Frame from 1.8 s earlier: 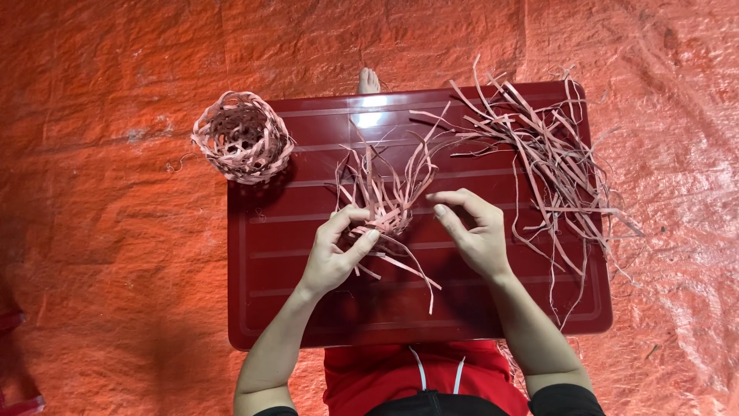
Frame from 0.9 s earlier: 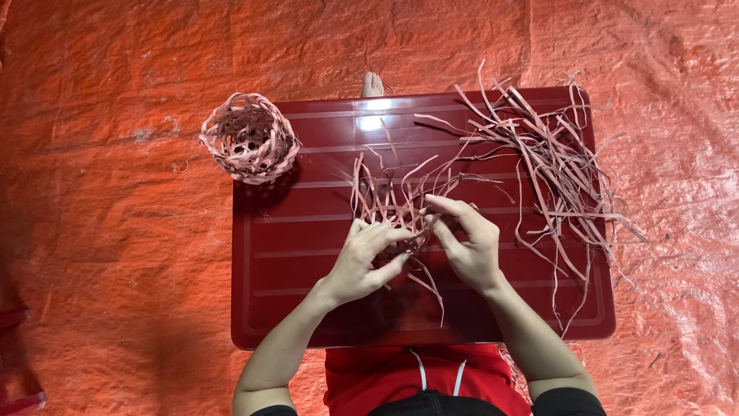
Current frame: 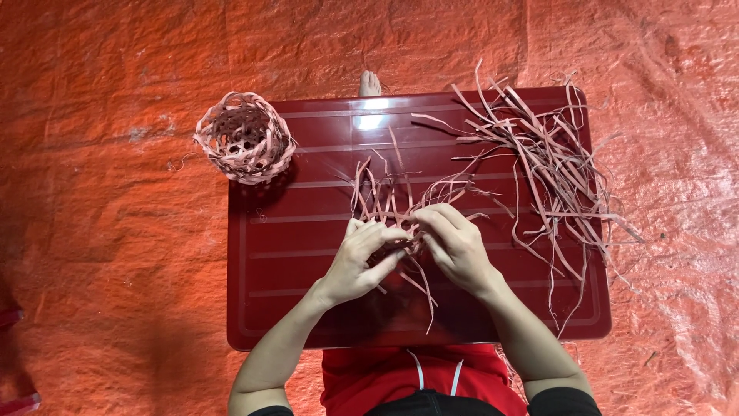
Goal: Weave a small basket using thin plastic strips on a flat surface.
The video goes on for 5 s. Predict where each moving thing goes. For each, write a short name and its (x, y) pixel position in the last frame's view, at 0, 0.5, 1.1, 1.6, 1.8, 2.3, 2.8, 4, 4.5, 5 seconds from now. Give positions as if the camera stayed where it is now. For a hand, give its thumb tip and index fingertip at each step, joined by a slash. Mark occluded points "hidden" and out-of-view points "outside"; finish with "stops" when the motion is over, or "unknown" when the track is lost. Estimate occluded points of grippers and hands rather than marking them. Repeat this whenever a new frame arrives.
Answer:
left hand: (404, 255)/(412, 238) (404, 252)/(412, 237) (405, 257)/(415, 241) (399, 243)/(405, 226) (396, 242)/(402, 225) (397, 240)/(402, 223) (393, 242)/(399, 226) (396, 240)/(399, 224) (386, 236)/(392, 220) (387, 235)/(392, 219)
right hand: (423, 227)/(408, 218) (418, 230)/(412, 236) (419, 230)/(414, 237) (402, 250)/(399, 231) (402, 253)/(396, 226) (398, 247)/(401, 233) (398, 249)/(403, 235) (399, 251)/(399, 238) (415, 225)/(398, 219) (418, 223)/(402, 224)

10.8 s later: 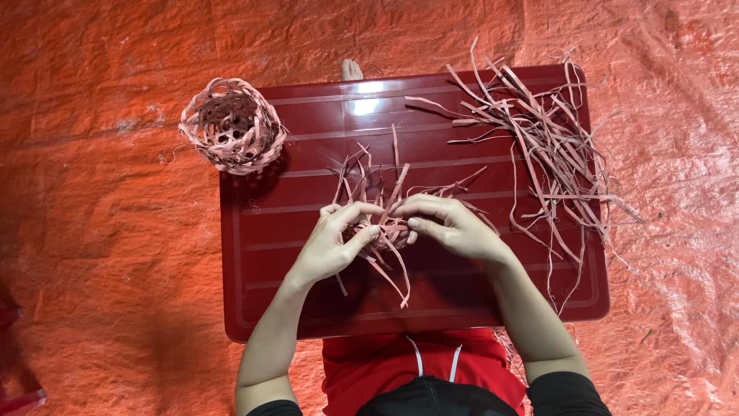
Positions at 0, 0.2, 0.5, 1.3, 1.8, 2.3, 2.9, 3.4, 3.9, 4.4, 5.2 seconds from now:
partly woven pink basket with loose strip ends: (382, 228) (384, 229) (384, 231) (381, 235) (381, 235) (381, 233) (380, 232) (383, 232) (387, 227) (385, 227) (384, 213)
left hand: (375, 231)/(383, 215) (377, 232)/(385, 218) (379, 232)/(387, 216) (378, 234)/(388, 219) (378, 235)/(387, 219) (380, 232)/(388, 216) (379, 230)/(387, 212) (383, 233)/(391, 218) (376, 239)/(380, 204) (375, 236)/(385, 213) (369, 221)/(372, 199)
right hand: (410, 218)/(394, 219) (408, 227)/(392, 225) (408, 229)/(393, 229) (407, 237)/(391, 232) (405, 237)/(391, 233) (407, 235)/(389, 235) (404, 228)/(393, 227) (400, 233)/(393, 235) (417, 224)/(409, 225) (411, 226)/(403, 227) (415, 202)/(410, 187)

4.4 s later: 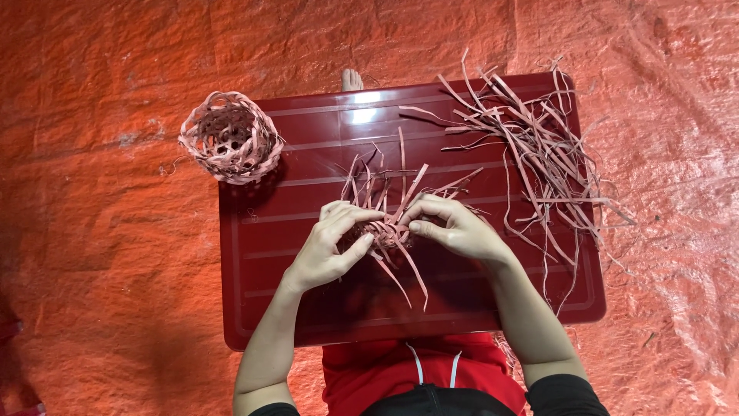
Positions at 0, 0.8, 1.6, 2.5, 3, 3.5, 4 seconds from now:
partly woven pink basket with loose strip ends: (382, 229) (381, 215) (375, 211) (375, 212) (374, 211) (380, 215) (388, 200)
left hand: (373, 238)/(382, 215) (367, 224)/(369, 202) (359, 221)/(345, 197) (372, 228)/(361, 200) (369, 228)/(350, 204) (377, 238)/(361, 202) (382, 232)/(355, 185)
right hand: (407, 228)/(400, 228) (411, 203)/(406, 189) (384, 238)/(386, 236) (376, 238)/(376, 240) (370, 252)/(370, 252) (374, 247)/(376, 241) (395, 222)/(393, 231)

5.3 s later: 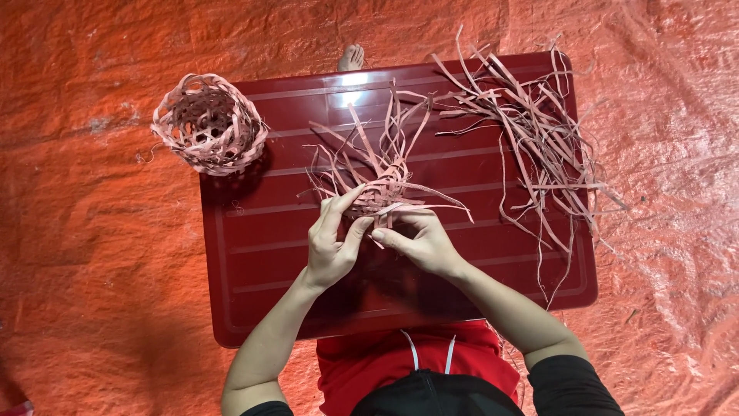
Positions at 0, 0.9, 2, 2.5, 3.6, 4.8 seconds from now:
left hand: (368, 217)/(360, 189) (365, 223)/(368, 186) (361, 217)/(355, 185) (360, 223)/(349, 192) (359, 224)/(356, 184) (359, 234)/(351, 191)
right hand: (373, 233)/(374, 232) (374, 231)/(378, 226) (369, 245)/(372, 246) (366, 255)/(367, 251) (367, 229)/(378, 224) (437, 184)/(426, 181)

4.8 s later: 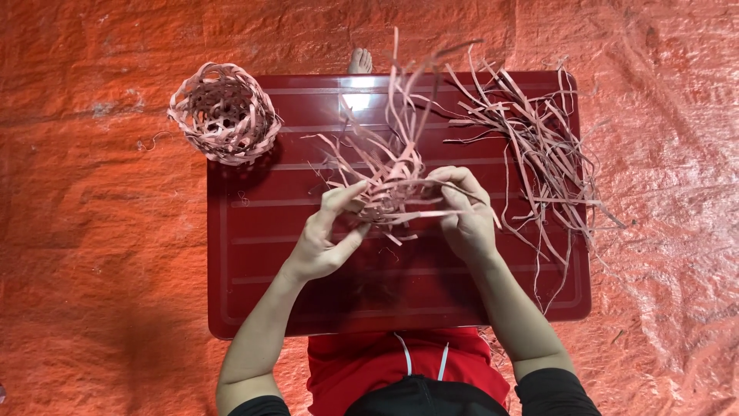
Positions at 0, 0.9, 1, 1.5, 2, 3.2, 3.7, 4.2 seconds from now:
partly woven pink basket with loose strip ends: (387, 196) (377, 204) (377, 205) (377, 208) (376, 217) (375, 204) (380, 198) (384, 201)
left hand: (368, 229)/(365, 186) (381, 221)/(374, 190) (381, 224)/(374, 193) (380, 225)/(373, 195) (389, 239)/(378, 223) (330, 205)/(369, 195) (378, 229)/(380, 191) (386, 227)/(385, 199)
right hand: (447, 186)/(436, 183) (398, 221)/(401, 225) (400, 225)/(404, 228) (408, 216)/(411, 219) (403, 218)/(405, 228) (402, 213)/(403, 199) (423, 187)/(418, 188) (410, 192)/(408, 198)

